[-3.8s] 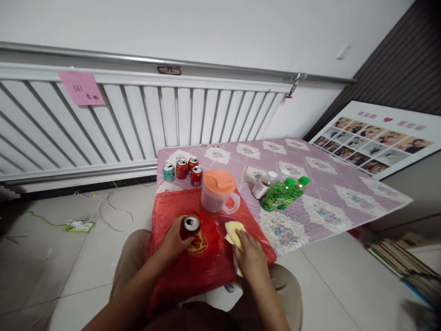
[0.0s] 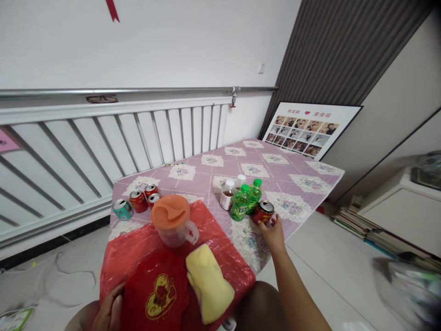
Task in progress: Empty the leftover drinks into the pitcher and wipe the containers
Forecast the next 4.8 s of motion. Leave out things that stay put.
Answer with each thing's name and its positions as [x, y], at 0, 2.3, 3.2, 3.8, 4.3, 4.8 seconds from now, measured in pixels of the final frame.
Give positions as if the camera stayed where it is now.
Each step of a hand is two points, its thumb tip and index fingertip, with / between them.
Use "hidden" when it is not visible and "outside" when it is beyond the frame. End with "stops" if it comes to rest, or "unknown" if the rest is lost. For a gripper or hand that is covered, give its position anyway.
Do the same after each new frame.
red soda can: [154, 201] [150, 204] [140, 272] [156, 304] [159, 276] [130, 265]
left hand: [117, 296]/[124, 287] [150, 208]/[142, 197] [121, 298]/[129, 257] outside/[138, 281] [150, 307]/[142, 275] [127, 285]/[118, 260]
right hand: [258, 219]/[274, 212] [235, 242]/[236, 246] [174, 288]/[182, 261] outside/[155, 288] [153, 300]/[164, 265] [162, 304]/[173, 271]

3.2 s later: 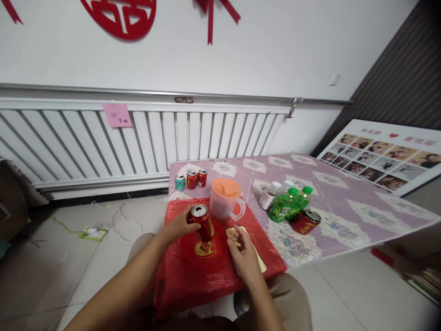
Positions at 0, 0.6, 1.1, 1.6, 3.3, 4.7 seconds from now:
red soda can: [202, 222] [211, 248] [209, 234] [190, 219] [203, 233] [203, 233]
clear pitcher with orange lid: [225, 199] [225, 199] [225, 199] [225, 199] hidden [242, 204]
left hand: [201, 226]/[202, 207] [208, 252]/[209, 223] [210, 244]/[204, 225] [195, 226]/[189, 210] [203, 242]/[202, 222] [202, 241]/[201, 221]
right hand: [230, 238]/[233, 227] [209, 262]/[213, 235] [209, 244]/[218, 225] [218, 246]/[226, 231] unknown

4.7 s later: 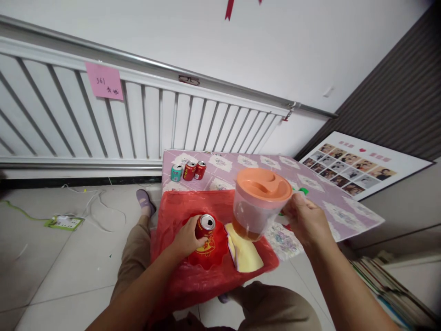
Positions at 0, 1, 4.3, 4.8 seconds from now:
clear pitcher with orange lid: [258, 203] [245, 224] [232, 222] [231, 222]
left hand: [204, 238]/[203, 217] [199, 234]/[195, 211] [200, 238]/[194, 216] [200, 238]/[195, 216]
right hand: [295, 192]/[295, 211] [264, 209]/[264, 212] [235, 207]/[247, 211] [234, 207]/[247, 213]

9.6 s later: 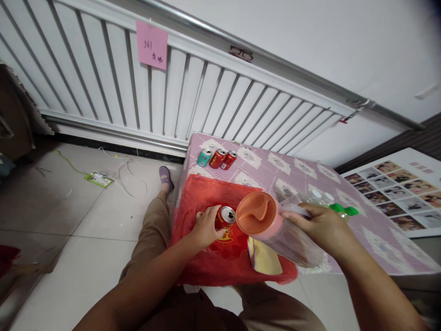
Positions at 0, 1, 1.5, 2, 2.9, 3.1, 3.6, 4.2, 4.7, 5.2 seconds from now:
clear pitcher with orange lid: [273, 227] [273, 227] [273, 228] [270, 227] [290, 200] [277, 192] [269, 193] stops
yellow cloth: [265, 257] [265, 257] [265, 257] [265, 257] [265, 257] [265, 257] [265, 257] [266, 244] [277, 247] [247, 242]
right hand: [280, 211]/[291, 221] [279, 212]/[289, 220] [279, 210]/[292, 218] [280, 214]/[288, 221] [323, 204]/[313, 215] [302, 200]/[293, 209] [287, 202]/[279, 208] [256, 239]/[262, 229] [273, 248]/[273, 232] [243, 235]/[246, 216]

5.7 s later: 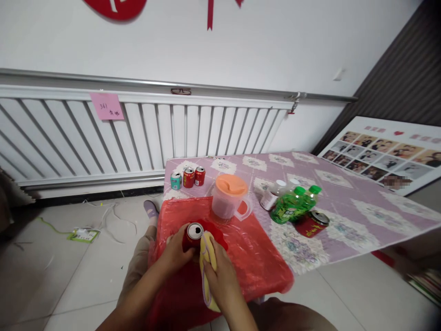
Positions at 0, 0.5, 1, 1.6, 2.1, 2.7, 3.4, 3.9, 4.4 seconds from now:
right hand: [208, 259]/[208, 236] [206, 261]/[207, 237] [208, 260]/[209, 236] [207, 257]/[208, 235] [207, 259]/[208, 236] [208, 259]/[209, 237] [203, 265]/[204, 243] [206, 275]/[199, 249] [208, 276]/[198, 250]

